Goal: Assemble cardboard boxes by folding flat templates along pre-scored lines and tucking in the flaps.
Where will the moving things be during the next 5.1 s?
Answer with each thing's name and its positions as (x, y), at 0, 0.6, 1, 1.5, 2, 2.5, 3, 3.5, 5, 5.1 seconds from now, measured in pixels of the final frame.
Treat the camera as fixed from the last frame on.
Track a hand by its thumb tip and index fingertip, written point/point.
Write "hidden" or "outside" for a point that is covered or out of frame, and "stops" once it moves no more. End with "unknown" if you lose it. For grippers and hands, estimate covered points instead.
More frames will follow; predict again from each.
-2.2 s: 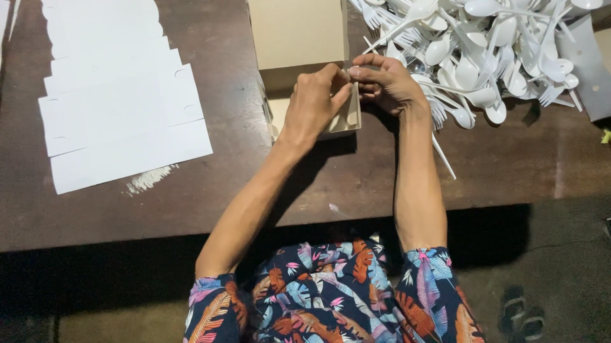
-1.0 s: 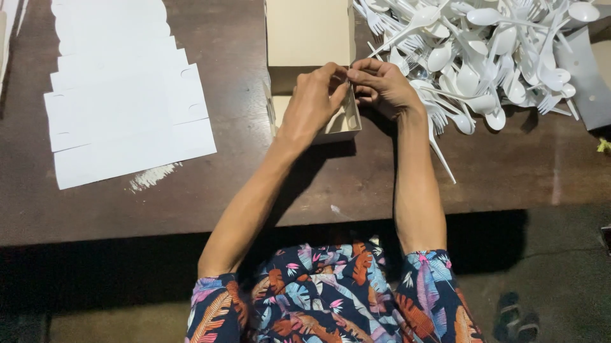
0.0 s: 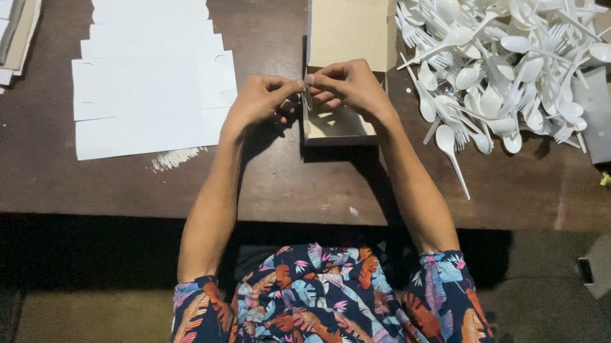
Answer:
left hand: (304, 82)/(304, 96) (295, 84)/(298, 92) (300, 85)/(302, 95) (308, 84)/(305, 96) (310, 84)/(307, 100) (307, 74)/(297, 96) (303, 86)/(298, 73) (292, 86)/(296, 76) (410, 25)/(396, 27) (414, 28)/(399, 28)
right hand: (309, 78)/(307, 83) (311, 82)/(308, 84) (319, 81)/(313, 85) (311, 83)/(309, 88) (306, 84)/(303, 84) (309, 86)/(304, 96) (310, 90)/(304, 104) (397, 6)/outside (412, 26)/(408, 27) (413, 28)/(407, 28)

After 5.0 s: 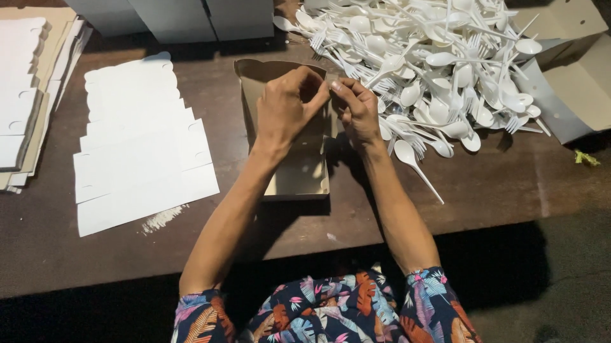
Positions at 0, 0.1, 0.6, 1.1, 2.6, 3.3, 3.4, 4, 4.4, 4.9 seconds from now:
left hand: (328, 85)/(319, 89) (332, 87)/(322, 90) (331, 94)/(327, 94) (323, 81)/(324, 77) (287, 60)/(277, 56) (257, 86)/(255, 86) stops
right hand: (335, 84)/(334, 84) (337, 85)/(334, 85) (335, 88)/(333, 87) (338, 83)/(334, 87) (330, 83)/(333, 86) (243, 67)/(255, 67) (256, 65)/(255, 65) (258, 84)/(259, 81) (259, 88)/(260, 86) (261, 88)/(261, 90)

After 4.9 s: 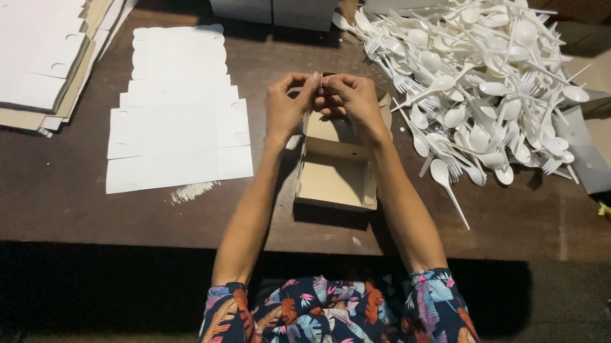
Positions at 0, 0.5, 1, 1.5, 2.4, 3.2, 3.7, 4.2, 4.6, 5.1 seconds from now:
white folded cardboard box with brown interior: (342, 145) (341, 146) (343, 147) (346, 145) (359, 151) (349, 160) (345, 152) (248, 60) outside outside
left hand: (319, 76)/(316, 79) (322, 89)/(314, 92) (316, 89)/(312, 74) (310, 86)/(312, 71) (316, 146)/(336, 120) (325, 203)/(343, 161) (322, 192)/(330, 149) (237, 108)/(182, 51) (126, 33)/(113, 25) outside
right hand: (322, 82)/(320, 84) (324, 87)/(322, 87) (325, 88)/(323, 91) (384, 76)/(394, 63) (402, 142)/(403, 122) (375, 182)/(371, 146) (370, 176)/(389, 138) (286, 70)/(290, 56) outside outside

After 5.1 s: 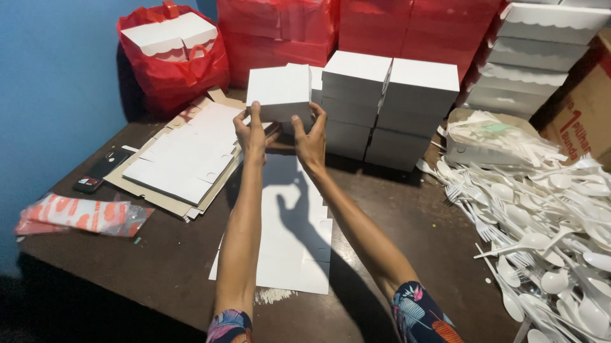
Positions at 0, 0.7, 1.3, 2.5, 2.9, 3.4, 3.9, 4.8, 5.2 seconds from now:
white folded cardboard box with brown interior: (280, 95) (293, 85) (292, 81) hidden hidden hidden hidden hidden hidden
flat box template, white with brown reverse: (279, 219) (279, 219) (279, 219) (239, 214) (244, 210) (253, 204) (251, 210) (265, 196) (336, 195)
thin stack of flat white box templates: hidden hidden hidden hidden hidden hidden hidden (265, 223) (263, 205)
left hand: (258, 99)/(250, 110) (269, 83)/(260, 93) (290, 105)/(275, 95) (261, 203)/(234, 188) (253, 191)/(239, 182) (252, 183)/(240, 188) (246, 179)/(225, 192) (239, 191)/(241, 207) (276, 215)/(269, 193)
right hand: (295, 116)/(313, 101) (288, 128)/(314, 95) (285, 134)/(301, 95) (281, 203)/(301, 191) (291, 204)/(308, 191) (300, 198)/(307, 187) (301, 201)/(302, 192) (306, 233)/(283, 193) (376, 187)/(368, 195)

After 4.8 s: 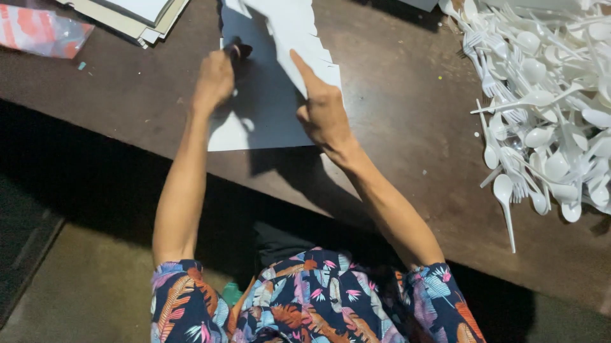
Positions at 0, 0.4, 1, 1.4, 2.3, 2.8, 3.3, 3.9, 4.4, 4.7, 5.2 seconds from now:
flat box template, white with brown reverse: (296, 43) (374, 51) (396, 107) (424, 137) (424, 128) (418, 128) (422, 137) (432, 142) (421, 132) (427, 135) (428, 130)
thin stack of flat white box templates: (263, 95) (271, 70) (336, 83) stops
left hand: (229, 48)/(231, 71) (279, 85)/(268, 55) (362, 101)/(352, 68) (414, 166)/(415, 118) (427, 133)/(425, 98) (387, 112)/(396, 89) (398, 119)/(395, 87) (387, 184)/(398, 119) (395, 162)/(406, 132) (398, 158)/(409, 129) (419, 187)/(431, 155)
right hand: (316, 110)/(294, 53) (417, 55)/(403, 66) (439, 168)/(432, 169) (471, 161)/(469, 146) (436, 113)/(451, 90) (432, 113)/(448, 91) (396, 210)/(408, 164) (434, 206)/(424, 195) (428, 163)/(422, 147) (384, 192)/(395, 154) (439, 220)/(451, 184)

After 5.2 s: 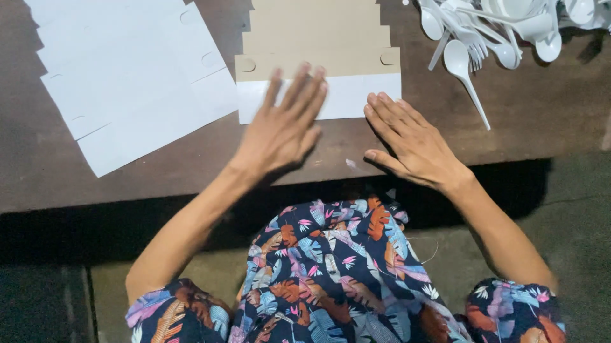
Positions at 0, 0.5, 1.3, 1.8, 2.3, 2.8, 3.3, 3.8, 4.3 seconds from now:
flat box template, white with brown reverse: (317, 50) (315, 55) (308, 36) (310, 30) (309, 37) (310, 41) (334, 64) (320, 61) (318, 57)
left hand: (326, 130)/(328, 83) (273, 162)/(279, 122) (305, 89)/(304, 44) (299, 92)/(293, 42) (271, 110)/(254, 57) (262, 126)/(253, 102) (251, 67)/(233, 8) (271, 39)/outside (294, 107)/(290, 54)
right hand: (367, 155)/(365, 107) (368, 149)/(362, 108) (305, 93)/(301, 53) (301, 72)/(303, 30) (366, 109)/(361, 59) (386, 114)/(392, 85) (453, 38)/outside (330, 94)/(351, 28) (300, 143)/(290, 98)

